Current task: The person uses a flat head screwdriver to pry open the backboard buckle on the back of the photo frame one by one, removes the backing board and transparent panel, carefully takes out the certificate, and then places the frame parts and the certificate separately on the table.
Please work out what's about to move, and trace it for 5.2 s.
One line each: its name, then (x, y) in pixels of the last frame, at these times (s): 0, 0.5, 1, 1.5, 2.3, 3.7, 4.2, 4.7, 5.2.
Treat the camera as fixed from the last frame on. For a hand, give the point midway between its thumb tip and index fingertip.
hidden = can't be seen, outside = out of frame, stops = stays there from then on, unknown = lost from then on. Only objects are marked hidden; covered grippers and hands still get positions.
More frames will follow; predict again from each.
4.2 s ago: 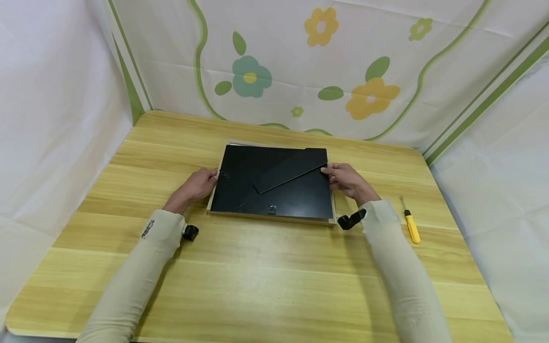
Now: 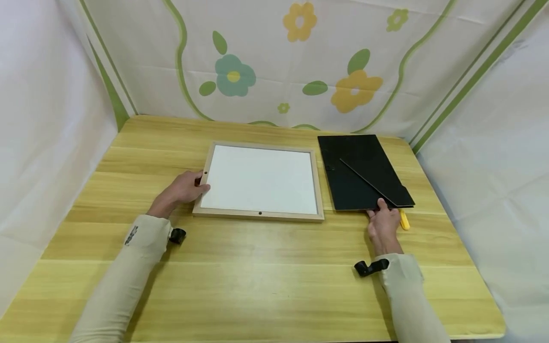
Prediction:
black backing board with stand: (362, 171) (356, 174) (354, 175) (351, 178) stops
right hand: (387, 196) (381, 197) (375, 205) (368, 216) (366, 219) stops

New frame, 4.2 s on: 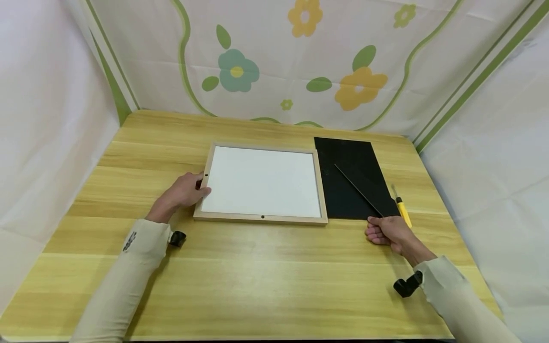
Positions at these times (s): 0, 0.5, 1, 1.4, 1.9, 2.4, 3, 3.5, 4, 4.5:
right hand: (370, 223) (370, 224) (370, 220) (362, 202) (329, 198) (311, 205) (310, 205) (309, 206) (311, 201) (311, 198)

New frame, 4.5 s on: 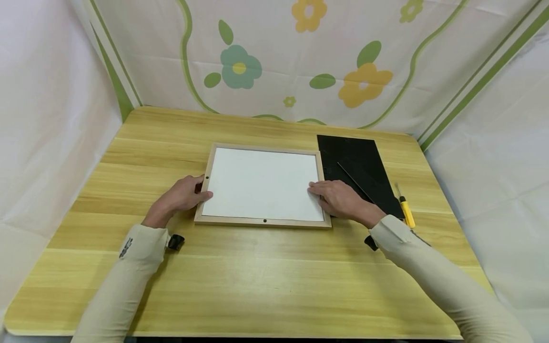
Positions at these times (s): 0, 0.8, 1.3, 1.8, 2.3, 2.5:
pink-bordered paper certificate: (265, 183) (265, 183) (264, 182) (261, 179) (264, 174) (266, 170)
right hand: (313, 196) (313, 201) (316, 192) (315, 190) (319, 179) (323, 173)

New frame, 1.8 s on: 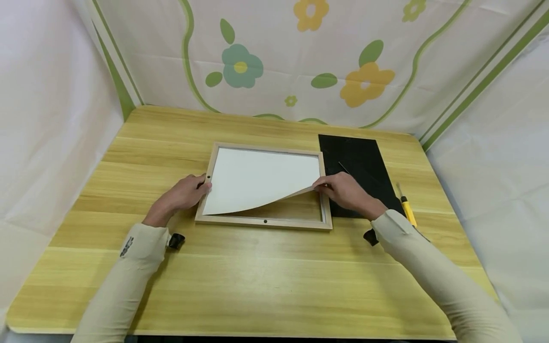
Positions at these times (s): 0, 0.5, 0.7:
left hand: (207, 189) (209, 180) (210, 178)
right hand: (316, 190) (321, 178) (324, 172)

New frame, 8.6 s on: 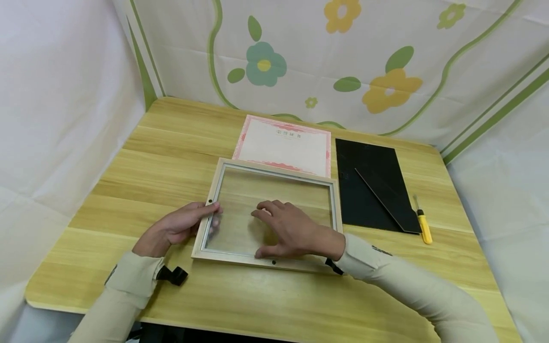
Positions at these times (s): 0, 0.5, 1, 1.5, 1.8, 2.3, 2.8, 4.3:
transparent panel: (271, 212) (271, 210) (272, 211) (272, 212) (272, 212) (272, 213) (273, 214) (269, 197)
left hand: (219, 211) (219, 211) (218, 215) (219, 213) (219, 212) (214, 203) (214, 201) (210, 215)
right hand: (252, 234) (244, 240) (244, 246) (236, 247) (241, 247) (245, 250) (247, 255) (285, 211)

